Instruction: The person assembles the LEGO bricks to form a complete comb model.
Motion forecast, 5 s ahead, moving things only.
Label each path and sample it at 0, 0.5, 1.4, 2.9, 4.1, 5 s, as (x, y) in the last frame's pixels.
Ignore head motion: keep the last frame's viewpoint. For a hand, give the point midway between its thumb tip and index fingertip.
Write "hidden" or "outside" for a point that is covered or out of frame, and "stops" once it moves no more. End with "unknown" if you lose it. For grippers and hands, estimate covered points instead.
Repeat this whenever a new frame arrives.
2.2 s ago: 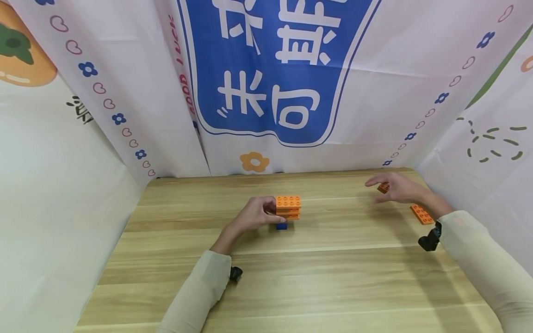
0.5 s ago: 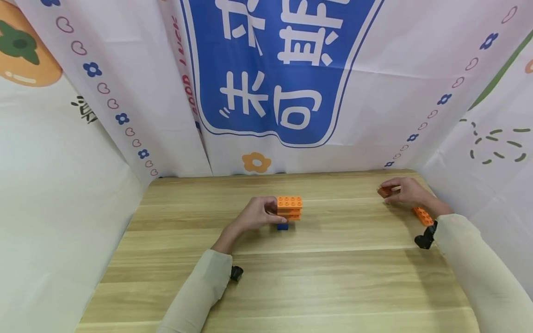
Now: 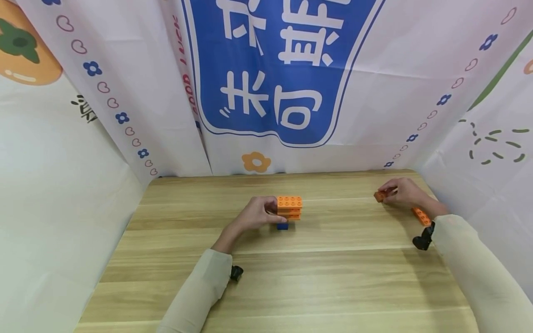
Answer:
small brown square LEGO brick: (380, 195) (377, 197) (367, 195) (338, 195) (313, 196) (292, 197)
right hand: (372, 196) (371, 197) (359, 196) (330, 196) (305, 198) (284, 198)

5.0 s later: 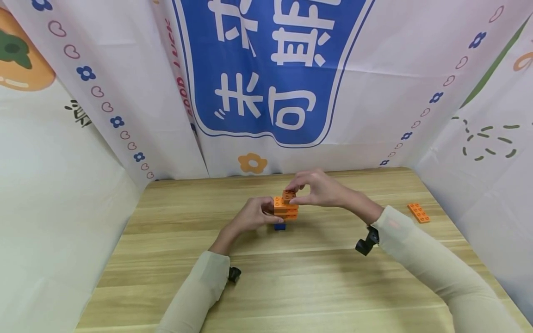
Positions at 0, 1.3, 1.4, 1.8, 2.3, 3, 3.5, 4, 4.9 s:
right hand: (281, 198) (271, 200) (271, 200) (271, 200) (271, 200) (273, 202) (285, 201) (299, 204) (325, 209)

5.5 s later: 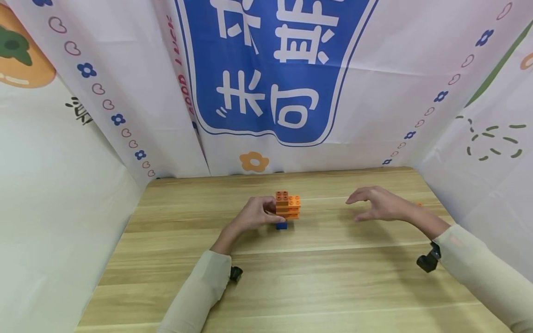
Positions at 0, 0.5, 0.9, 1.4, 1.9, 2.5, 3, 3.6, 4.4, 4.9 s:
right hand: (343, 212) (354, 215) (362, 215) (371, 215) (381, 215) (393, 215) (399, 215) (406, 213) stops

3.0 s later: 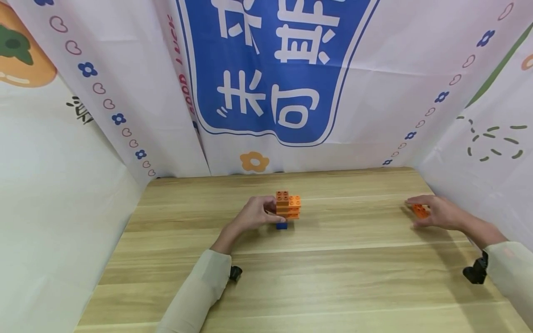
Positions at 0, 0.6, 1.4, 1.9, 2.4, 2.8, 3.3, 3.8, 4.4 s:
flat orange LEGO plate: (421, 212) (421, 212) (420, 211) (418, 213) (413, 210) (405, 208) (397, 205) (385, 203) (370, 202)
right hand: (399, 215) (406, 214) (410, 212) (406, 213) (402, 210) (394, 209) (384, 207) (374, 205) (358, 203)

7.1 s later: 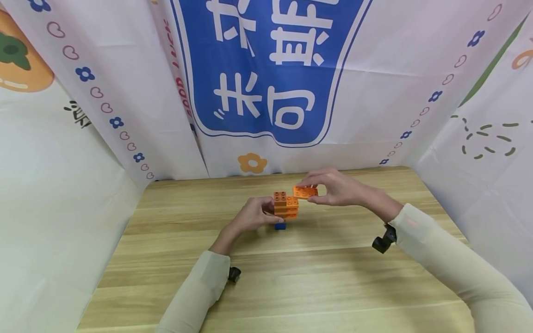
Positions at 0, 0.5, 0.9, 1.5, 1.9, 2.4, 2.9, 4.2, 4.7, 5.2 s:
flat orange LEGO plate: (305, 192) (295, 193) (290, 193) stops
right hand: (295, 195) (286, 196) (281, 196) (276, 196) (273, 196) (274, 196) (274, 196) (274, 196) (272, 197) (280, 199)

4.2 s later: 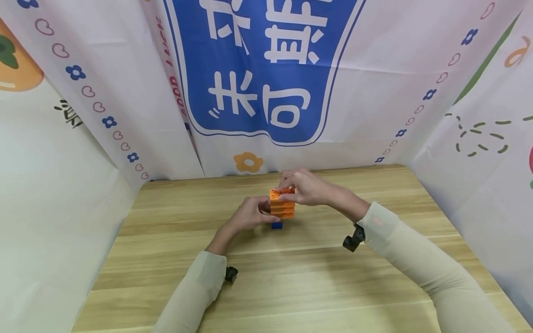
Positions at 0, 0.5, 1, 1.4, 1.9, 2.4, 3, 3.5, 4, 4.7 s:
orange LEGO comb assembly with blue handle: (280, 213) (281, 213) (280, 213) (279, 213) (279, 211) (278, 206) (275, 199) (274, 196) (272, 197) (273, 202)
small brown square LEGO brick: (277, 203) (276, 203) (277, 202) (276, 201) (276, 196) (275, 188) (271, 176) (271, 171) (269, 174) (269, 180)
flat orange LEGO plate: (281, 194) (282, 194) (282, 194) (282, 192) (282, 187) (281, 180) (276, 169) (276, 165) (274, 169) (273, 175)
left hand: (272, 215) (272, 215) (272, 214) (271, 215) (270, 210) (270, 205) (265, 197) (263, 192) (263, 194) (265, 199)
right hand: (270, 195) (269, 196) (276, 198) (278, 200) (277, 194) (276, 188) (273, 176) (273, 172) (271, 176) (271, 180)

